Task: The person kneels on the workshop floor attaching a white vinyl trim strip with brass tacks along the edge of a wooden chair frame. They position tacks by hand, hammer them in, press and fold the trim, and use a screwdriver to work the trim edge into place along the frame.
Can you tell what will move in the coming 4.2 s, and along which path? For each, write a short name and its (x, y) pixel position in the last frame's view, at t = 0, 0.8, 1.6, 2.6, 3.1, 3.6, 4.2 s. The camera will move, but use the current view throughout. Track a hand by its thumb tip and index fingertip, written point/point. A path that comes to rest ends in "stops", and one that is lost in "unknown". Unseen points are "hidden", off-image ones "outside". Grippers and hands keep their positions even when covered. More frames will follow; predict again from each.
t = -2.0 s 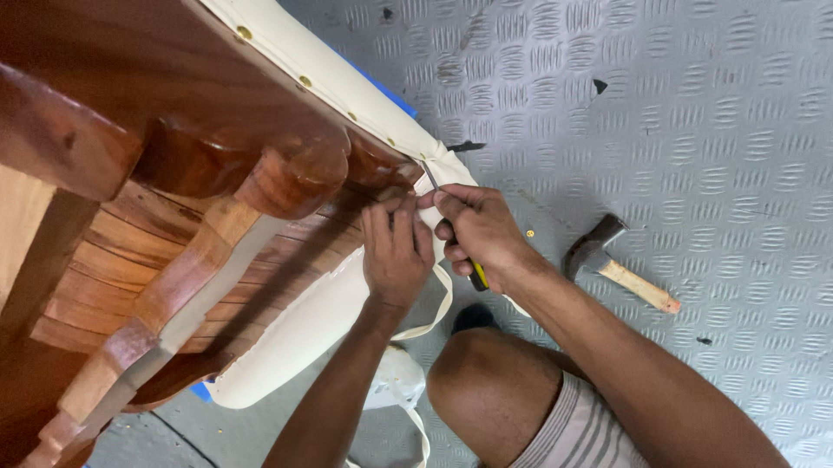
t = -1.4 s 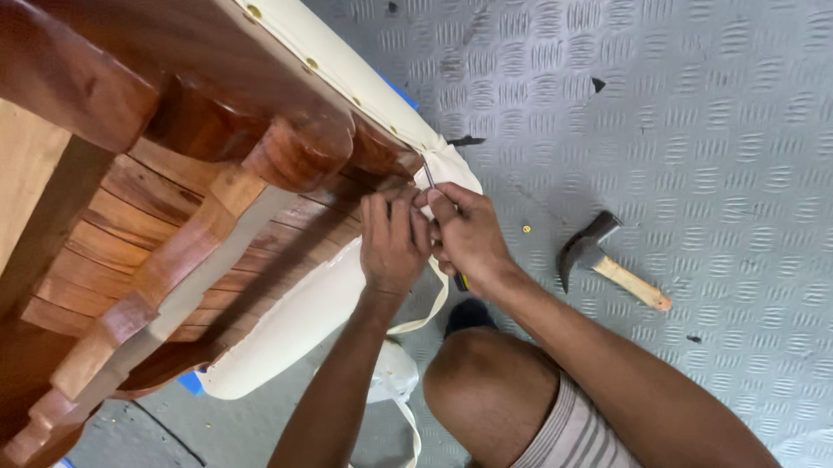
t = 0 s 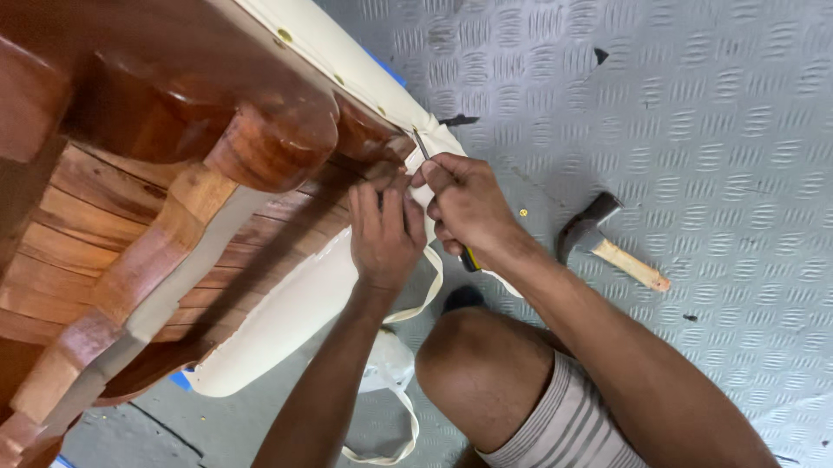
yellow and black screwdriver: (448, 211) (464, 205) (434, 214) (559, 157) (477, 199) (475, 197) (484, 225)
left hand: (406, 197)/(403, 174) (411, 182)/(409, 166) (423, 182)/(409, 156) (409, 174)/(404, 157) (412, 176)/(405, 172) (412, 178)/(406, 170) (407, 180)/(402, 179)
right hand: (430, 166)/(418, 187) (439, 152)/(433, 170) (429, 152)/(418, 167) (538, 86)/(523, 116) (445, 153)/(446, 186) (440, 151)/(441, 184) (463, 145)/(452, 160)

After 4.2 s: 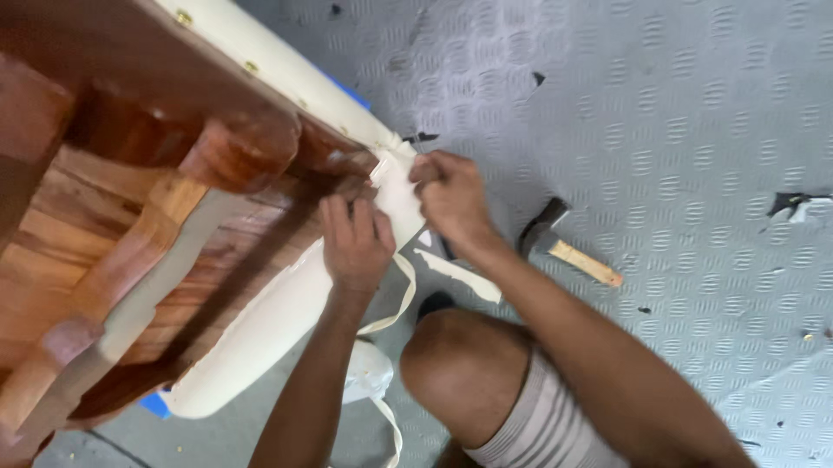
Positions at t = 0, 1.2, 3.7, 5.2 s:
yellow and black screwdriver: (440, 231) (661, 190) stops
claw hammer with wooden handle: (565, 251) (492, 174) (397, 120) (574, 76)
left hand: (372, 196)/(367, 195) (387, 198)/(381, 177) (390, 202)/(387, 181) (383, 205)/(382, 187)
right hand: (423, 163)/(415, 177) (498, 173)/(504, 152) (363, 135)/(377, 107) (524, 181)/(509, 157)

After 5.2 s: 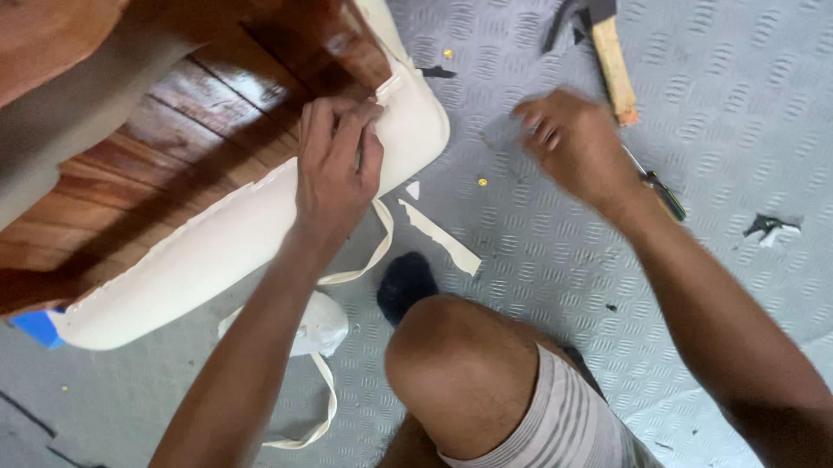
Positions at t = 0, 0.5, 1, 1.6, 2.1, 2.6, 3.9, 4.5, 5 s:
white vinyl trim strip: (367, 266) (383, 238) (398, 232) (429, 266) (356, 157) (370, 110) (380, 121) stops
left hand: (370, 127)/(374, 103) (381, 215)/(366, 211) (404, 245)/(406, 224) (413, 271)/(406, 251) (363, 174)/(357, 153) (368, 115)/(361, 117) (389, 99)/(376, 92) (393, 97)/(383, 93) (393, 100)/(389, 109)
right hand: (524, 145)/(516, 114) (482, 186)/(480, 175) (433, 239)/(420, 234) (432, 254)/(419, 254) (557, 93)/(555, 76) unknown

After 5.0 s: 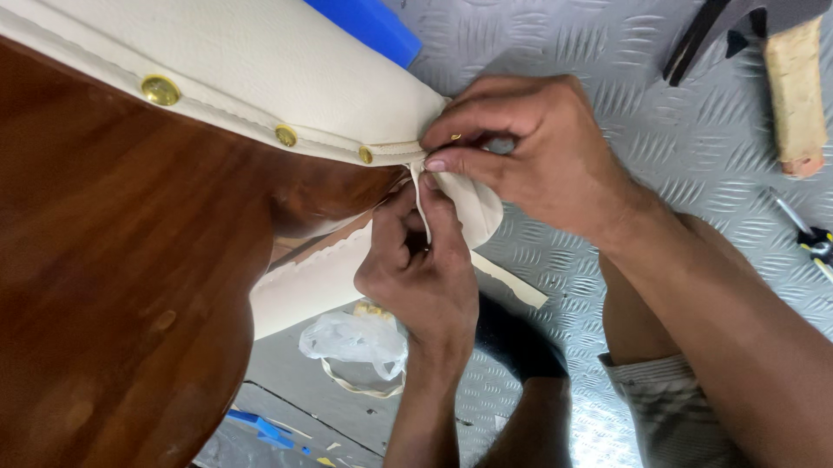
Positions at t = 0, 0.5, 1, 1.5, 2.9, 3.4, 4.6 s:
white vinyl trim strip: (422, 214) (421, 212) (422, 197) (417, 180) (419, 170) (420, 165) (432, 162)
left hand: (432, 184)/(429, 188) (430, 187)/(428, 190) (428, 178)/(416, 166) (428, 183)/(414, 166) (424, 183)/(417, 170) (429, 174)/(420, 166) (483, 239)/(416, 166)

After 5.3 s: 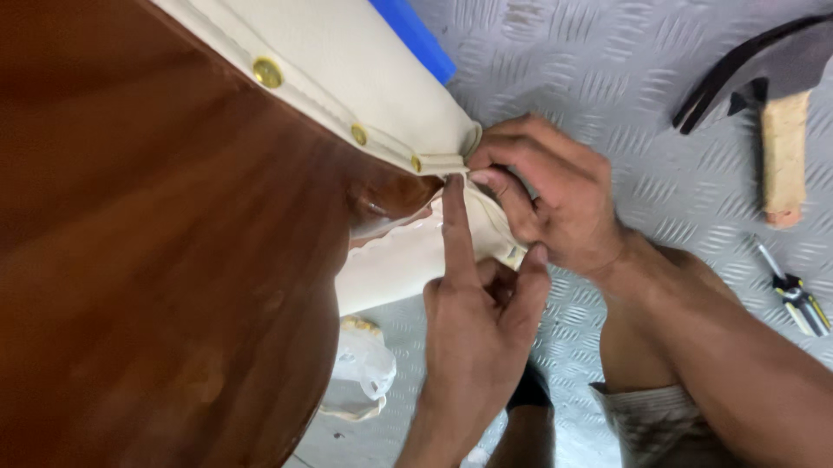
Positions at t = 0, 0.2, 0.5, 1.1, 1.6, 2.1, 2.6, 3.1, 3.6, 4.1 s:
white vinyl trim strip: (471, 190) (455, 188) (453, 185) (445, 196) stops
brass tack: hidden hidden hidden hidden hidden (476, 159) (470, 171) stops
left hand: (533, 263)/(448, 187) (481, 230)/(442, 192) (469, 206)/(460, 194) (448, 210)/(449, 207) (450, 205)/(457, 206) (449, 206)/(456, 202) (452, 205)/(457, 203) (451, 209)/(453, 199) stops
right hand: (476, 170)/(476, 155) (474, 177)/(470, 163) (471, 174)/(468, 158) (507, 128)/(498, 109) (485, 158)/(475, 139) (485, 162)/(469, 150) (479, 167)/(463, 164) (473, 167)/(457, 166) (467, 169)/(451, 163) (473, 167)/(458, 168)

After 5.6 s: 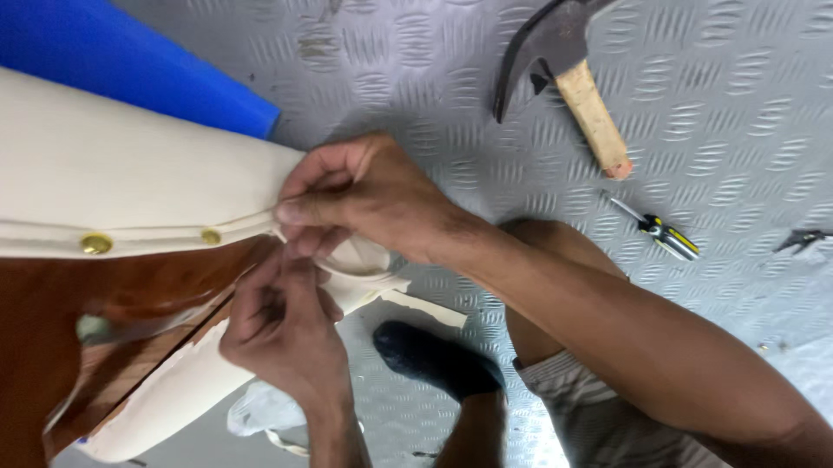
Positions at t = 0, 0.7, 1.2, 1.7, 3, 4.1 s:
claw hammer with wooden handle: (575, 81) (575, 81) (574, 93) (594, 122) (374, 252) (378, 253)
white vinyl trim strip: (286, 243) (291, 231) (290, 240) (296, 234) (304, 232) (305, 232)
right hand: (295, 211)/(289, 203) (296, 200)/(291, 198) (568, 128)/(625, 91) (574, 146)/(580, 114) (397, 245)/(362, 243) (398, 255)/(361, 265)

